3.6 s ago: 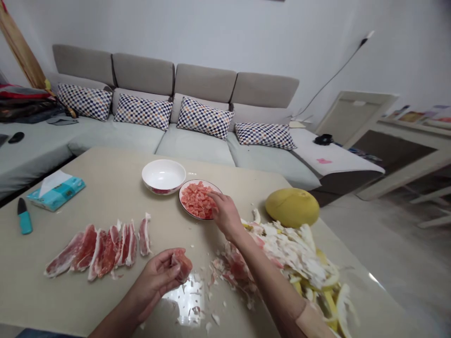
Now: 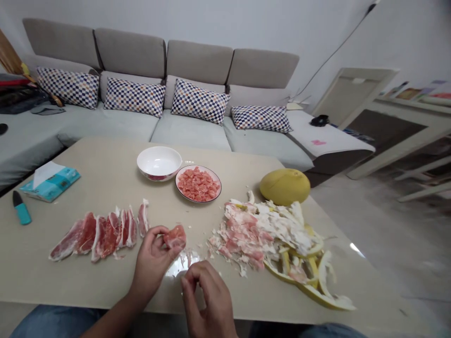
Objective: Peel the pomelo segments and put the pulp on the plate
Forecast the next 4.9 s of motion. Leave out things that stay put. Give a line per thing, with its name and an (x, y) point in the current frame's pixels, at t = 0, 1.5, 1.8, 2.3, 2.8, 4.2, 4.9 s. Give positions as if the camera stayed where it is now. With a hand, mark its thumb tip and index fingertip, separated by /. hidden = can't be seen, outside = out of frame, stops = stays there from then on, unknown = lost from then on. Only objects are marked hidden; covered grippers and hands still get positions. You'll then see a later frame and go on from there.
pink pomelo segment: (175, 238) (184, 279) (186, 278) (192, 263) (187, 268) (188, 273) (189, 294)
left hand: (181, 248)/(169, 235) (189, 266)/(187, 260) (190, 266)/(187, 260) (181, 258)/(188, 253) (180, 264)/(188, 263) (191, 272)/(191, 255) (191, 284)/(189, 280)
right hand: (192, 277)/(189, 287) (194, 274)/(184, 276) (198, 272)/(192, 281) (201, 263)/(196, 268) (198, 267)/(193, 277) (200, 269)/(195, 274) (204, 254)/(205, 258)

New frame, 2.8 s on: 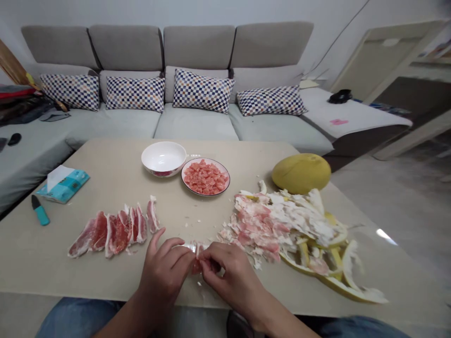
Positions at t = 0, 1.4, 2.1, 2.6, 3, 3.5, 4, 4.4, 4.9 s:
pink pomelo segment: (197, 263) (198, 269) (199, 290) (185, 247) (187, 253) (197, 265) (203, 259) stops
left hand: (189, 259)/(197, 258) (201, 267)/(200, 250) (201, 280)/(199, 276) (185, 246)/(185, 236) (186, 251)/(185, 244) (201, 272)/(205, 267) (203, 263)/(209, 262) (201, 265)/(211, 264) (207, 264)/(211, 261)
right hand: (208, 261)/(204, 272) (210, 264)/(205, 269) (214, 249)/(215, 252) (233, 232)/(223, 225) (233, 242)/(233, 247) (220, 278)/(212, 270) (221, 265)/(215, 266) (221, 268)/(212, 267) (224, 264)/(214, 260)

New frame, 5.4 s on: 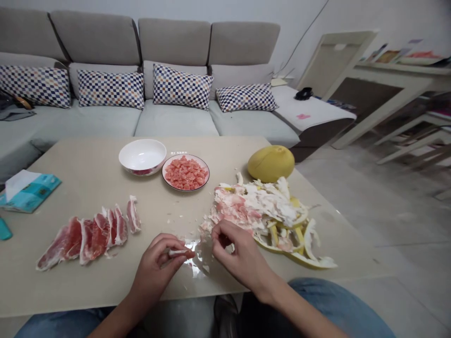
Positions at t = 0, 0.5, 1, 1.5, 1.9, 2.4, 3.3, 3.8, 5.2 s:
pink pomelo segment: (183, 253) (184, 254) (179, 253) (182, 255) (182, 257) (172, 240) (179, 247) stops
small piece of pomelo pulp: hidden hidden hidden hidden (194, 245) (194, 171) hidden hidden hidden
small piece of pomelo pulp: hidden hidden hidden hidden hidden hidden hidden (186, 242) (187, 213)
left hand: (185, 255)/(186, 252) (186, 257)/(187, 254) (180, 247)/(183, 239) (188, 258)/(183, 252) (183, 255)/(180, 251) (163, 235)/(167, 231) (182, 252)/(180, 244) (180, 249)/(178, 240) (172, 244)/(174, 242)
right hand: (215, 244)/(213, 249) (202, 261)/(200, 265) (204, 242)/(208, 252) (186, 257)/(188, 257) (195, 245)/(191, 249) (191, 168)/(189, 167) (184, 253)/(181, 248) (185, 245)/(181, 240) (190, 210)/(189, 207)

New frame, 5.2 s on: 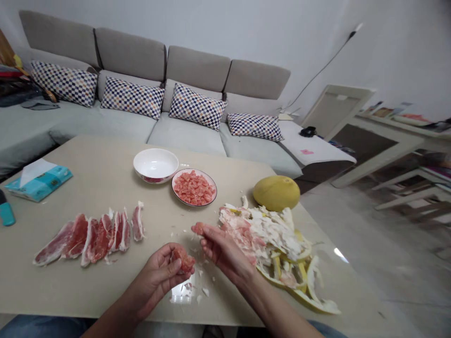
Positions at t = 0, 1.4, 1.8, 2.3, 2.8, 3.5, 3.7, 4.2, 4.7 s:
pink pomelo segment: (184, 262) (168, 302) (168, 302) (169, 302) (174, 292) (179, 261) (180, 235) (176, 235) (176, 250)
small piece of pomelo pulp: (198, 228) (202, 186) hidden hidden hidden hidden hidden hidden hidden
left hand: (183, 258)/(184, 256) (178, 240)/(179, 244) (217, 239)/(218, 239) (174, 328)/(188, 283) (173, 298)/(182, 278) (183, 270)/(182, 251) (186, 241)/(184, 230) (180, 240)/(178, 231) (174, 255)/(175, 244)
right hand: (203, 226)/(200, 222) (198, 184)/(199, 178) (232, 225)/(230, 229) (226, 254)/(223, 260) (187, 299)/(181, 288) (188, 271)/(186, 257) (188, 238)/(187, 231) (182, 235)/(181, 235) (183, 244)/(178, 245)

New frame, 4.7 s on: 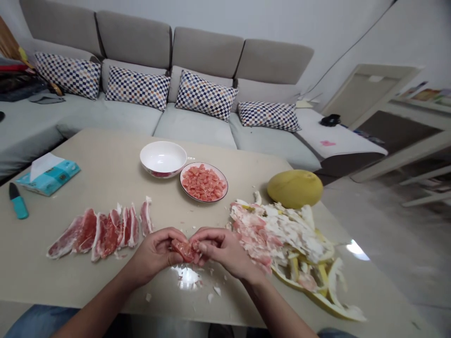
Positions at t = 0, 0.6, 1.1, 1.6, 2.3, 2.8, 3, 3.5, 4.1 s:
pink pomelo segment: (186, 250) (180, 242) (179, 242) (180, 246) (182, 251) (183, 254) (183, 257) (182, 258) (181, 246)
small piece of pomelo pulp: hidden hidden hidden hidden hidden hidden hidden (198, 262) (210, 180)
left hand: (185, 257)/(185, 244) (181, 249)/(181, 238) (179, 247)/(182, 237) (181, 251)/(184, 240) (185, 258)/(187, 246) (186, 265)/(188, 251) (186, 264)/(189, 252) (183, 265)/(189, 253) (182, 247)/(185, 237)
right hand: (195, 245)/(189, 246) (189, 236)/(185, 235) (193, 233)/(184, 237) (189, 243)/(186, 240) (193, 254)/(190, 248) (193, 260)/(191, 254) (197, 263)/(193, 256) (206, 266)/(194, 257) (207, 177)/(205, 181)

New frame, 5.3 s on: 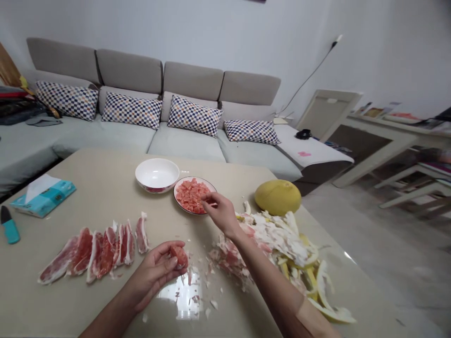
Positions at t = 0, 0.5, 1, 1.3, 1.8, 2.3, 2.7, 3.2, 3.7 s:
pink pomelo segment: (180, 257) (183, 264) (185, 269) (188, 274) (186, 272) (180, 271) (186, 275) (185, 284) (188, 277)
thin pomelo membrane: hidden hidden hidden hidden (198, 265) (194, 273) (200, 265) (212, 245) (229, 255)
left hand: (179, 258)/(183, 245) (185, 268)/(187, 246) (193, 282)/(190, 257) (193, 288)/(194, 260) (189, 285)/(193, 254) (193, 276)/(194, 265) (198, 285)/(196, 286) (200, 296)/(202, 285) (201, 286)/(195, 279)
right hand: (203, 201)/(200, 200) (189, 267)/(184, 268) (197, 277)/(190, 278) (199, 270)/(198, 284) (206, 262)/(202, 274) (204, 268)/(200, 278) (210, 253)/(207, 263) (224, 243)/(217, 240) (234, 251)/(231, 254)

